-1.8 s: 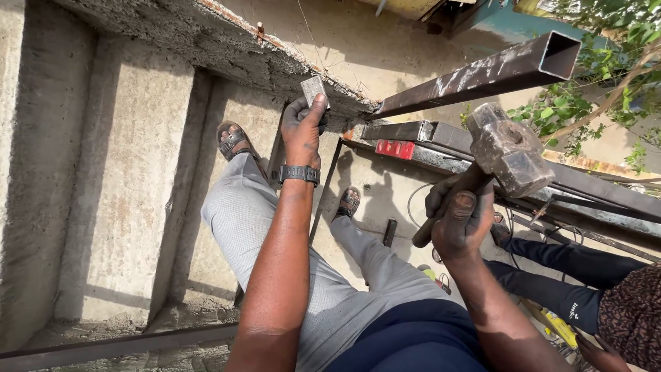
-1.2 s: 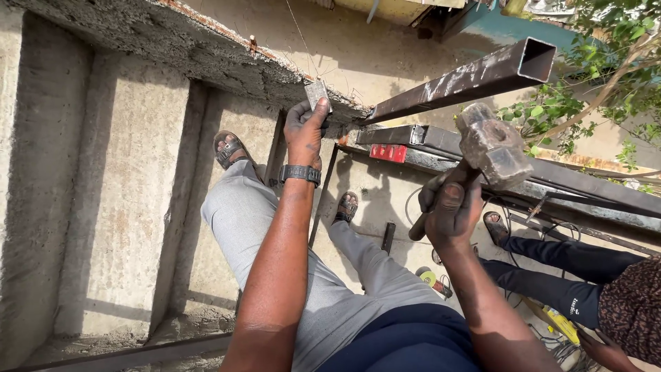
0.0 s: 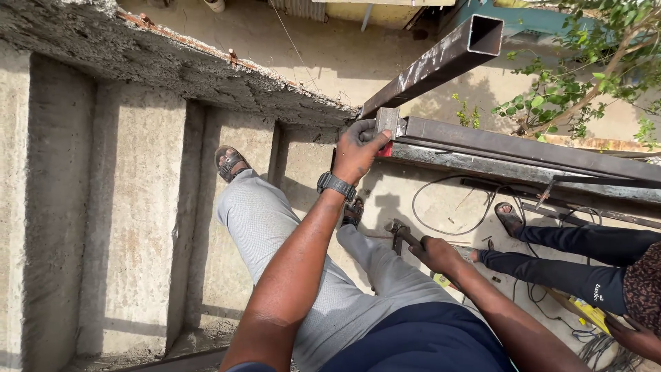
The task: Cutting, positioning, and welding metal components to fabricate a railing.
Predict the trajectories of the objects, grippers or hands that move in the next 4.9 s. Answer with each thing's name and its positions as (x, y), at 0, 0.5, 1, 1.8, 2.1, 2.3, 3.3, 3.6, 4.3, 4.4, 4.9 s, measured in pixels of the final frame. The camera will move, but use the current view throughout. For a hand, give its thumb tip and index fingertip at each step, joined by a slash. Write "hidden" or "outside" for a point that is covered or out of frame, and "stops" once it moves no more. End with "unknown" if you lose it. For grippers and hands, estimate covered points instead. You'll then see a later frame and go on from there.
metal-handled sledge hammer: (411, 242) (478, 302) (449, 275) (406, 223) (355, 172) stops
small rectangular metal piece: (387, 122) (390, 115) (383, 115) (378, 119) (379, 121) (375, 124) (364, 122) (362, 120) (336, 118) (335, 121) (312, 114)
left hand: (388, 134)/(375, 124) (393, 129)/(376, 119) (389, 135)/(373, 120) (383, 132)/(369, 123) (384, 132)/(368, 126) (380, 135)/(367, 131) (374, 134)/(356, 135) (372, 131)/(352, 132) (342, 123)/(333, 126) (336, 127)/(328, 131) (311, 117)/(316, 122)
right hand: (411, 248)/(424, 253) (471, 298)/(482, 314) (447, 279)/(458, 287) (428, 242)/(425, 230) (457, 225)/(460, 211) (453, 235)/(459, 227) (448, 279)/(447, 276) (451, 278)/(450, 276) (449, 266)/(450, 261) (445, 253)/(448, 243) (379, 166)/(414, 120)

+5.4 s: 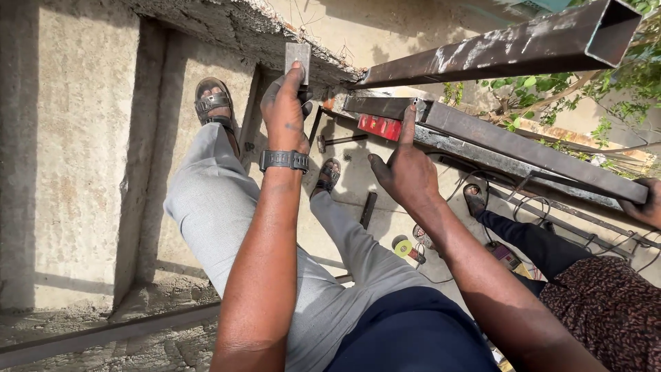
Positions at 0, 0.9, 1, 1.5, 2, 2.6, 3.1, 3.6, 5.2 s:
metal-handled sledge hammer: (340, 142) (340, 142) (340, 142) (340, 142) (340, 142) (340, 142) (340, 142) (340, 142) (317, 135)
small rectangular metal piece: (297, 61) (307, 61) (305, 61) (311, 64) (315, 69) (309, 79) (310, 82) (284, 123) hidden
left hand: (294, 65)/(302, 72) (304, 67)/(310, 77) (303, 68)/(309, 76) (310, 71)/(314, 79) (315, 80)/(312, 80) (307, 85)/(308, 92) (308, 88)/(307, 98) (290, 126)/(271, 138) unknown
right hand: (373, 161)/(421, 109) (378, 134)/(430, 95) (380, 135)/(431, 93) (346, 179)/(359, 132) (480, 248)/(479, 251) (469, 255)/(469, 260) (456, 250)/(457, 254) (419, 246)/(420, 243) (318, 136)/(322, 131)

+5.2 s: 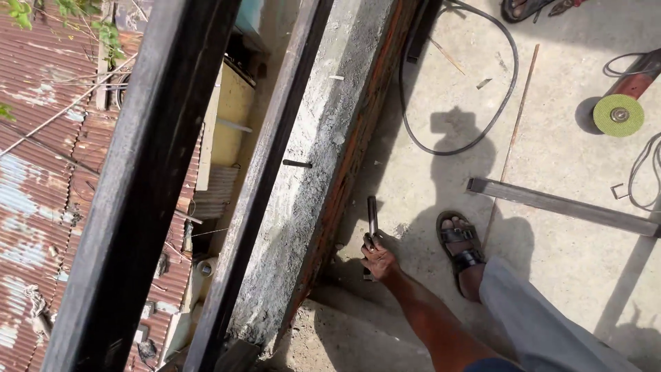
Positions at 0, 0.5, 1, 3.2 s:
metal-handled sledge hammer: (372, 234) (424, 312) outside outside
right hand: (371, 244)/(364, 235) (346, 258)/(349, 252) outside (644, 329)/(581, 290)

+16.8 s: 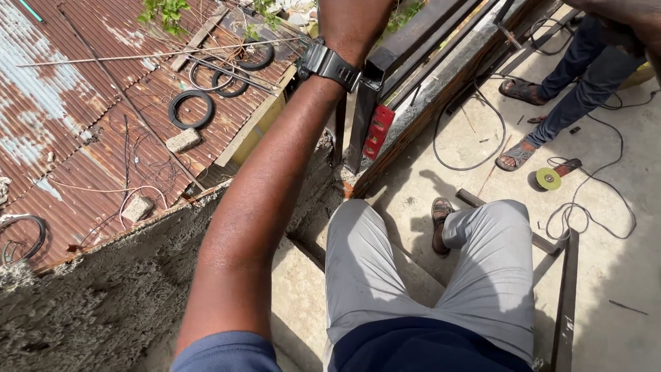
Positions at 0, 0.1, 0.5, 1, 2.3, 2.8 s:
metal-handled sledge hammer: hidden (620, 128) (442, 279) (402, 227) stops
small rectangular metal piece: hidden hidden (365, 236) hidden (385, 219) (361, 165)

